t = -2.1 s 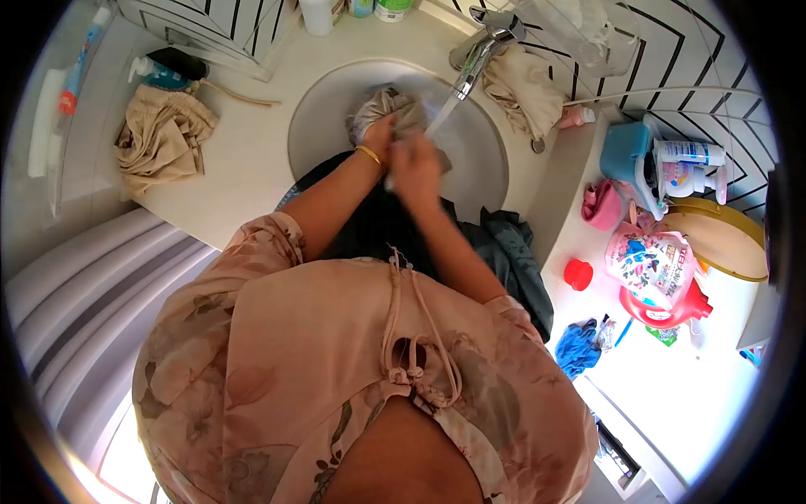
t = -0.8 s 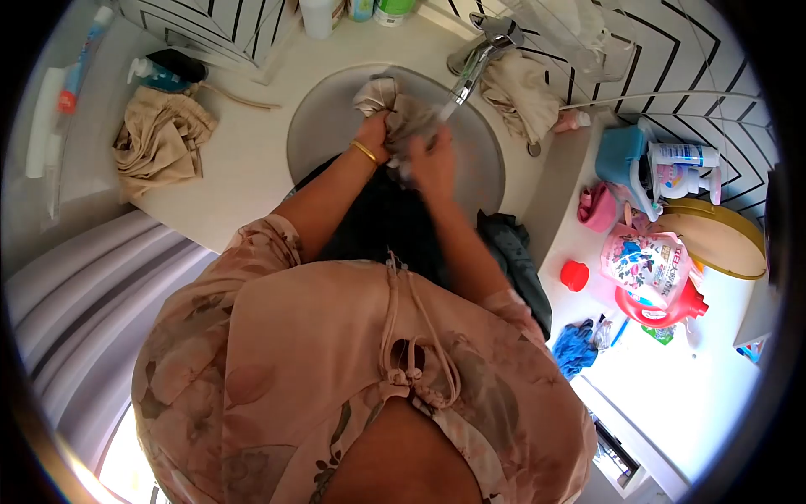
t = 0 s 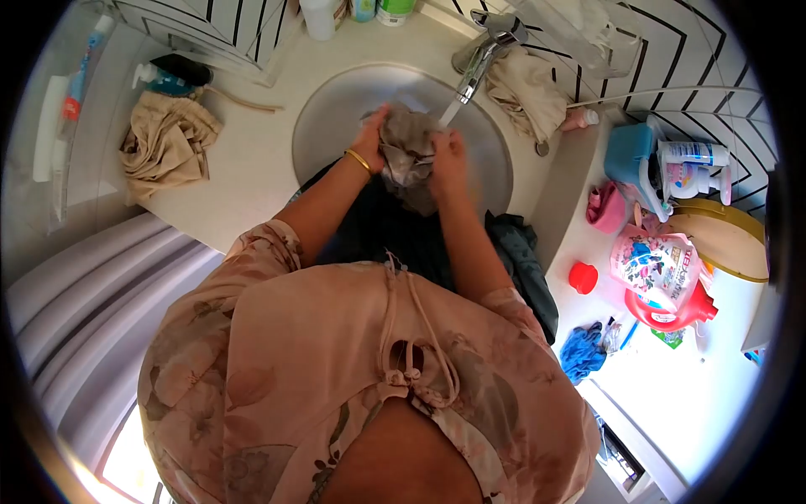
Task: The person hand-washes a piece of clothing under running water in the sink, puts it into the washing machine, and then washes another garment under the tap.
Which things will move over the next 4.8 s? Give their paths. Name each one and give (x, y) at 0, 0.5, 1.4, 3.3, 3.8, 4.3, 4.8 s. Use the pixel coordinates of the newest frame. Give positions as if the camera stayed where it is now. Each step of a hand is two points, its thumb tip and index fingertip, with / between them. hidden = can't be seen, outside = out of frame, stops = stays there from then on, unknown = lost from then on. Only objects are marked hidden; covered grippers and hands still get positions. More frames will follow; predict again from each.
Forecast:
wet beige garment: (408, 151) (404, 139) (399, 167) hidden (416, 283) (437, 241) (387, 151)
left hand: (391, 104)/(414, 113) (402, 110)/(420, 113) (373, 137)/(385, 115) unknown
right hand: (431, 132)/(427, 126) (413, 128)/(426, 120) (447, 181)/(448, 161) unknown

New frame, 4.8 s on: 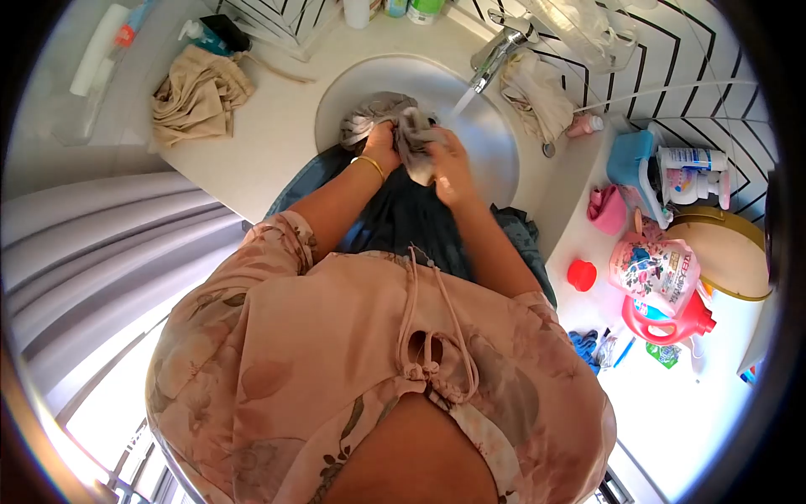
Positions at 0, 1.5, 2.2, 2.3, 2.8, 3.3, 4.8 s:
wet beige garment: (403, 129) (398, 121) (407, 110) (395, 114) (400, 119) (419, 115) (420, 110)
left hand: (401, 117)/(415, 111) (425, 112)/(439, 113) (423, 101)/(437, 104) (427, 109)/(443, 110) (428, 110)/(441, 111) stops
right hand: (427, 144)/(425, 131) (444, 111)/(456, 104) (432, 104)/(447, 98) (427, 108)/(441, 106) (441, 108)/(451, 108) (451, 105)/(462, 106) (456, 109)/(457, 112)

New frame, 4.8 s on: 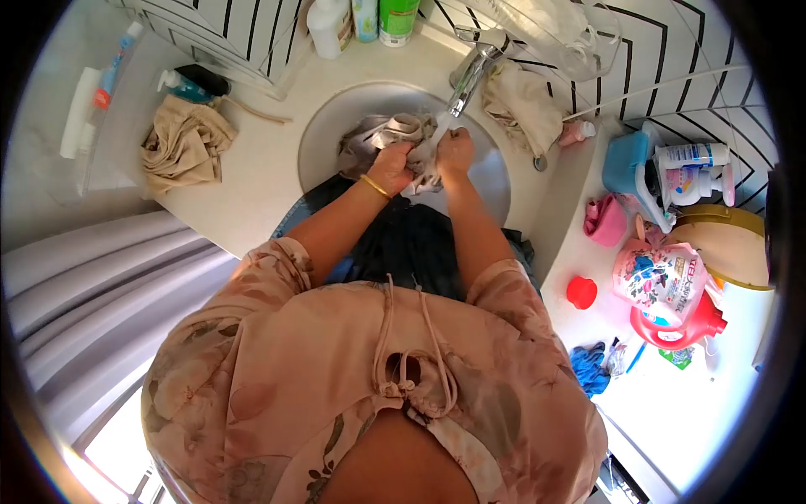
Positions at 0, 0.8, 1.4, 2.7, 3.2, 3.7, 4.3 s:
wet beige garment: (401, 139) (409, 147) (399, 143) (399, 152) (417, 184) (402, 159) (419, 174)
left hand: (413, 142)/(424, 138) (414, 136)/(425, 136) (387, 135)/(415, 138) (404, 145)/(419, 144) (419, 153)/(436, 156) (426, 166)/(424, 156) (418, 132)/(435, 142)
right hand: (437, 134)/(440, 137) (429, 150)/(433, 149) (407, 154)/(411, 147) (409, 140)/(422, 139) (430, 150)/(434, 140) (403, 155)/(410, 149) (436, 129)/(430, 136)

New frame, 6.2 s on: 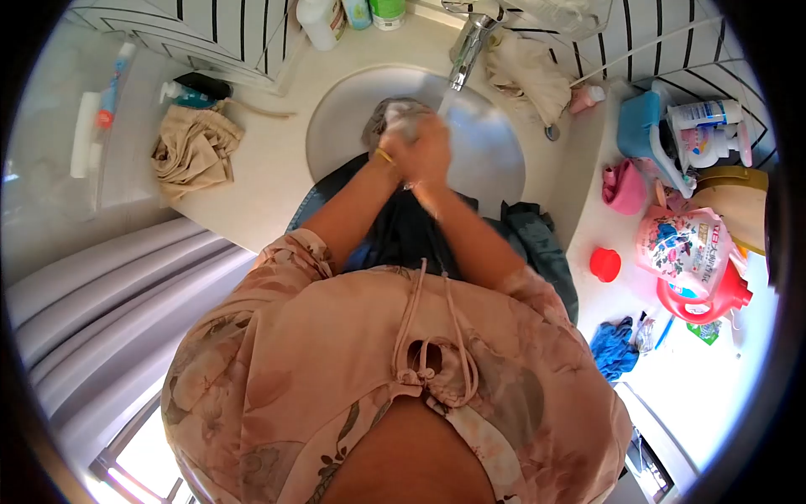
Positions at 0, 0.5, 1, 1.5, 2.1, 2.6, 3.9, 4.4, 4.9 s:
wet beige garment: (397, 120) (401, 119) (407, 124) (448, 142) (412, 135) (420, 140) (429, 162) (419, 153) (420, 164)
left hand: (410, 119)/(429, 115) (424, 114)/(434, 112) (443, 109)/(440, 126) (397, 98)/(428, 98) (418, 120)/(430, 124) (418, 112)/(430, 115) (416, 126)/(433, 128) (404, 119)/(423, 120) (417, 101)/(427, 128)
right hand: (408, 125)/(427, 116) (428, 114)/(445, 114) (427, 150)/(438, 129) (477, 155)/(456, 133) (421, 118)/(434, 116) (429, 108)/(435, 113) (436, 112)/(446, 122) (424, 113)/(437, 108) (456, 113)/(432, 115)

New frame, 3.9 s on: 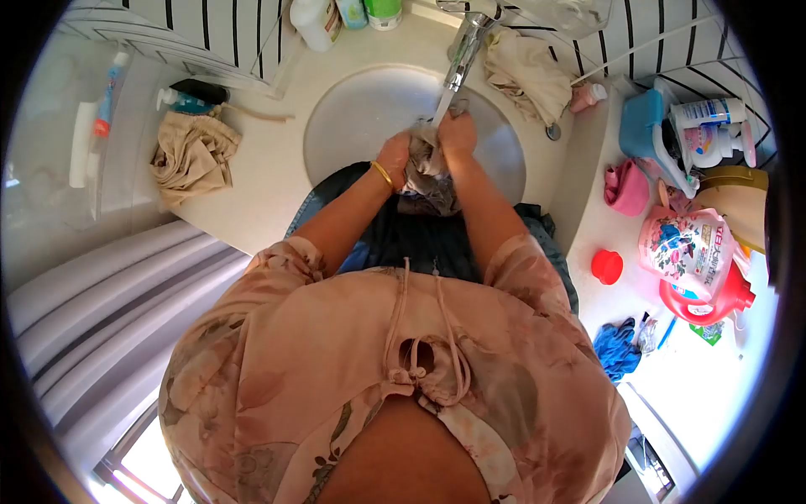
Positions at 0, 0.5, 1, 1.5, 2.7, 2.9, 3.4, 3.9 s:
wet beige garment: (428, 164) (418, 155) (418, 167) (428, 149) (410, 145) (421, 147) (402, 136) (403, 125)
left hand: (414, 128)/(431, 130) (402, 121)/(421, 121) (414, 103)/(425, 130) (434, 154)/(434, 137) (380, 136)/(376, 143) (384, 143)/(418, 149) (389, 115)/(406, 112) (398, 109)/(418, 116)
right hand: (435, 113)/(445, 122) (422, 114)/(435, 109) (454, 115)/(430, 117) (402, 148)/(417, 135) (442, 151)/(443, 143) (443, 153)/(432, 146) (428, 150)/(427, 137) (399, 138)/(406, 129)

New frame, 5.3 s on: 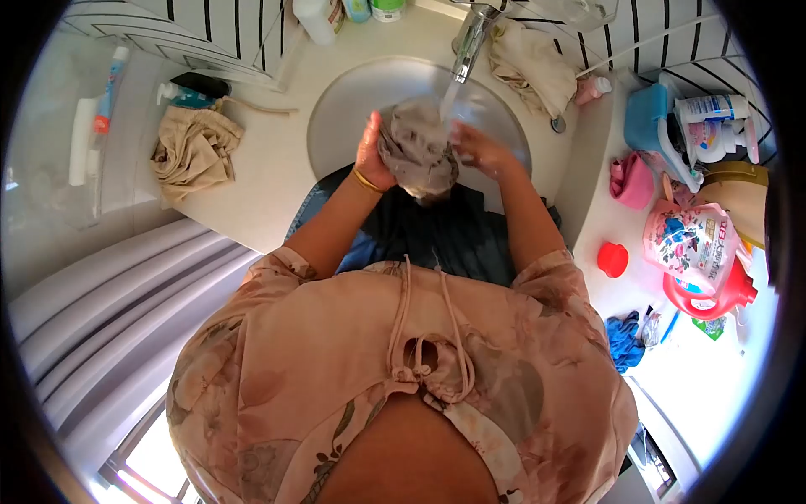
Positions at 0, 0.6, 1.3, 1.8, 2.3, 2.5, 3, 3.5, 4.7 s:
wet beige garment: (417, 147) (414, 127) (411, 117) (425, 136) (444, 134) (455, 126) (427, 122) (428, 155) (433, 133)
left hand: (374, 112)/(418, 109) (338, 100)/(365, 94) (416, 117)/(428, 114) (413, 110)/(430, 113) (414, 138)/(409, 102) (429, 141)/(435, 109) (407, 113)/(423, 89) (430, 129)/(446, 131) (364, 108)/(415, 106)
right hand: (453, 142)/(447, 127) (466, 117)/(463, 107) (427, 112)/(434, 105) (429, 110)/(441, 107) (454, 138)/(447, 116) (475, 122)/(467, 92) (479, 128)/(472, 118) (427, 111)/(435, 108) (452, 131)/(441, 122)

